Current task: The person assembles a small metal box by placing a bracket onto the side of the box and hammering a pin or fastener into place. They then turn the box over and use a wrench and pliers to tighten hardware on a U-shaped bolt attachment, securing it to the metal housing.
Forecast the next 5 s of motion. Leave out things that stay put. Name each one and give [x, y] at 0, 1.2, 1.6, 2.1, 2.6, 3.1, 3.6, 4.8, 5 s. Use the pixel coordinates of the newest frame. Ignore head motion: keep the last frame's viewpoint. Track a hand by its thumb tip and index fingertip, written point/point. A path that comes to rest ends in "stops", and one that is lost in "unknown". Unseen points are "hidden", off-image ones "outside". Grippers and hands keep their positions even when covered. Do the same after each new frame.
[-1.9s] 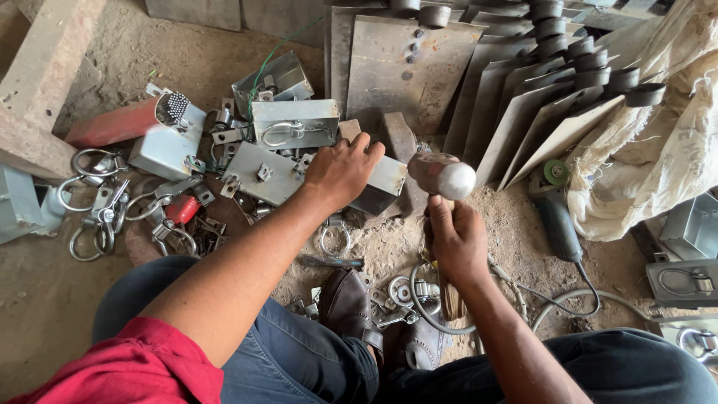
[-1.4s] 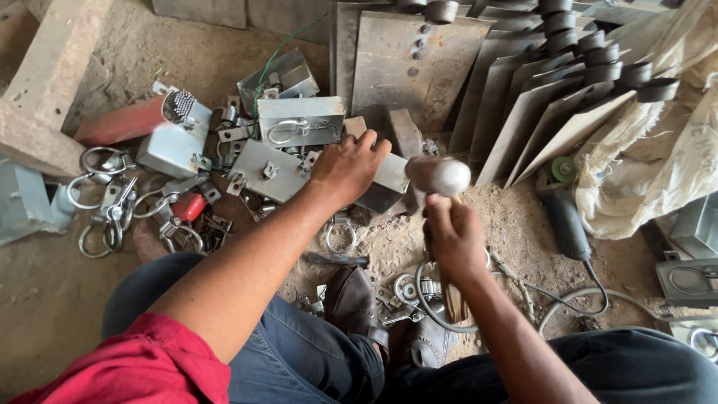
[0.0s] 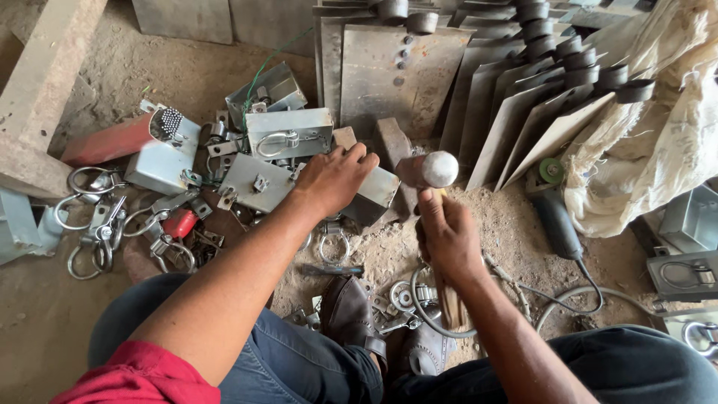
wooden-handled hammer: [434, 209] [436, 207] [438, 204] [432, 209] [431, 215] [433, 214] [435, 216] [427, 225] [426, 228]
right hand: [426, 196]/[418, 224] [430, 192]/[423, 221] [433, 190]/[423, 218] [420, 193]/[415, 222] [422, 203]/[419, 225] [422, 200]/[414, 230] [424, 204]/[418, 233] [417, 212]/[414, 233] [415, 218]/[414, 237]

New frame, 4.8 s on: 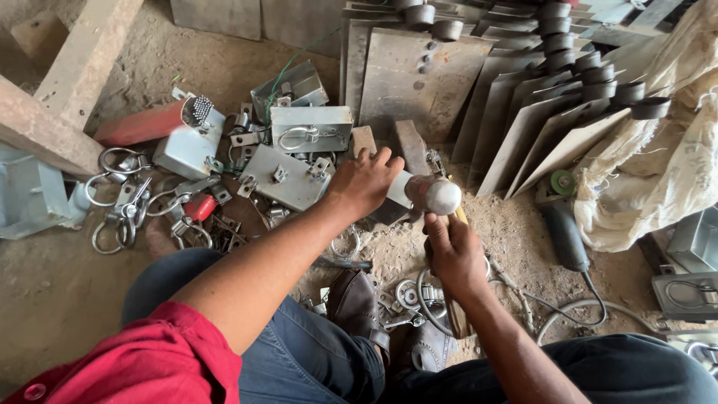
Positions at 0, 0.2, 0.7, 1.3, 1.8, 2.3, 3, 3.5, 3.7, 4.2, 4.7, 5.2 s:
wooden-handled hammer: [442, 230] [441, 233] [449, 233] [446, 235] [446, 247] [434, 247] [415, 233] [414, 235] [426, 220] [415, 234] stops
open rectangular sheet-metal box: [381, 191] [380, 193] [380, 196] [393, 235] [405, 225] [353, 205] [342, 206] [348, 205] stops
left hand: [376, 174]/[388, 167] [381, 182]/[389, 170] [369, 184]/[387, 169] [377, 195]/[395, 171] [411, 250]/[416, 229] [362, 189]/[352, 190] [360, 197]/[349, 192] [364, 198]/[356, 188] stops
right hand: [433, 216]/[428, 237] [430, 222]/[428, 241] [418, 229]/[435, 235] [407, 233]/[431, 227] [426, 219]/[437, 234] [426, 215]/[427, 233] [409, 214]/[402, 228] [407, 214]/[403, 230] [421, 205]/[412, 225] [412, 213]/[405, 228] [408, 217]/[404, 238] [411, 217]/[405, 241]

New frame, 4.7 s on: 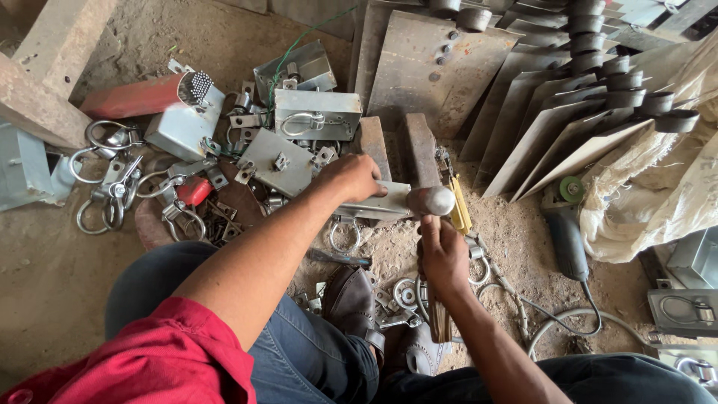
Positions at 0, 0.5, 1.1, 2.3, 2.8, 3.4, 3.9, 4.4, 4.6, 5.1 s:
wooden-handled hammer: [433, 236] [438, 236] [431, 239] [430, 222] [435, 227] [449, 234] [435, 239] [450, 227] [442, 228] [453, 215]
open rectangular sheet-metal box: [368, 200] [366, 198] [369, 203] [364, 205] [362, 206] [388, 194] [363, 218] [351, 190] [355, 192] [354, 195]
left hand: [385, 195]/[378, 185] [384, 195]/[377, 184] [383, 197]/[379, 184] [383, 200]/[378, 189] [380, 199]/[375, 188] [395, 223]/[398, 220] [346, 194]/[359, 189] [351, 181]/[364, 165] [362, 187]/[373, 171] [358, 195]/[369, 173]
right hand: [429, 219]/[421, 239] [435, 219]/[424, 243] [430, 218]/[422, 238] [428, 202]/[417, 222] [432, 208]/[418, 220] [437, 209]/[435, 223] [411, 223]/[419, 228] [450, 208]/[436, 227] [440, 214]/[428, 228] [452, 200]/[438, 218]

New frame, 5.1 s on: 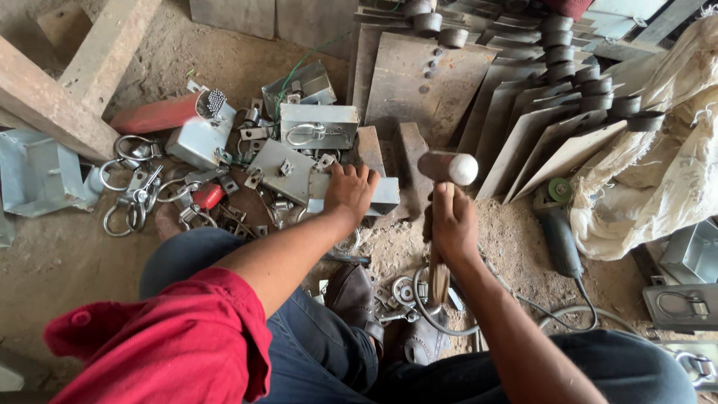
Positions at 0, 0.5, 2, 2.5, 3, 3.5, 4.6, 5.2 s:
wooden-handled hammer: [443, 205] [430, 231] [430, 212] [425, 214] [430, 206] [427, 198] [407, 275] [405, 296]
open rectangular sheet-metal box: [355, 195] [355, 196] [360, 198] [358, 197] [357, 200] [357, 200] [487, 209] [418, 202]
left hand: [358, 194]/[367, 174] [357, 196]/[366, 174] [363, 198]/[374, 174] [358, 201]/[371, 176] [355, 205]/[369, 175] [356, 205]/[370, 175] [441, 181]/[501, 158] [400, 172]/[435, 160]
right hand: [441, 191]/[431, 210] [424, 212]/[420, 226] [422, 198]/[420, 213] [420, 194]/[418, 212] [423, 189]/[421, 206] [422, 186]/[420, 197] [395, 276]/[400, 283] [386, 287]/[393, 278]

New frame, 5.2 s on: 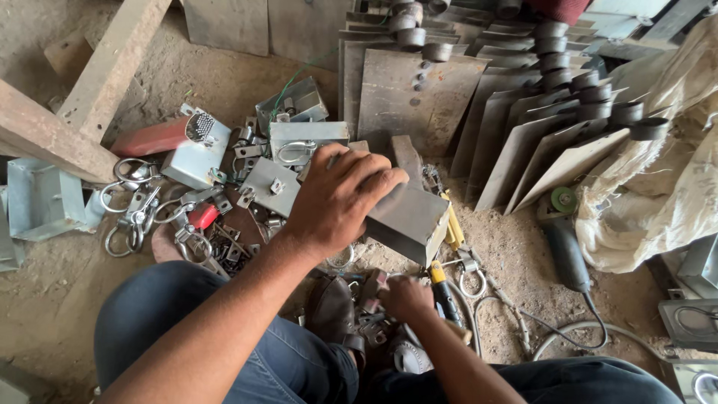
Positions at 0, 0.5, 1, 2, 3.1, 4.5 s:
wooden-handled hammer: [404, 305] [404, 287] [404, 287] [404, 287] [401, 296] [430, 206]
open rectangular sheet-metal box: [387, 214] [356, 221] [374, 246] [444, 213] [358, 176] [347, 204]
left hand: [369, 186]/[401, 173] [354, 195]/[371, 188] [351, 220]/[378, 203] [379, 205]/[358, 188] [331, 173]/[338, 151] [339, 195]/[355, 179]
right hand: [381, 296]/[389, 287] [422, 284]/[420, 210] [396, 273]/[421, 228] [524, 233]/[486, 216] [394, 302]/[403, 287] [429, 216]/[423, 242]

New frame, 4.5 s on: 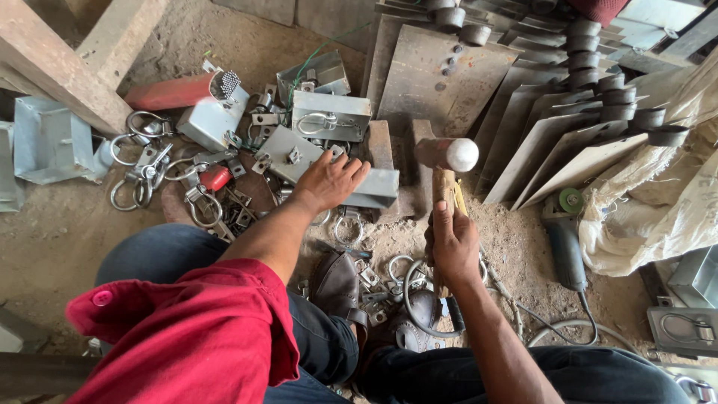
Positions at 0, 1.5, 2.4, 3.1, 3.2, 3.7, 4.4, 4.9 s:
wooden-handled hammer: [444, 195] [416, 219] [424, 202] [422, 207] [419, 205] [418, 195] [420, 219] [415, 222]
right hand: [443, 205]/[432, 230] [416, 223]/[415, 250] [423, 211]/[417, 236] [421, 211]/[417, 238] [422, 211]/[418, 238] [420, 204]/[413, 230] [412, 222]/[410, 254] [407, 228]/[409, 259]

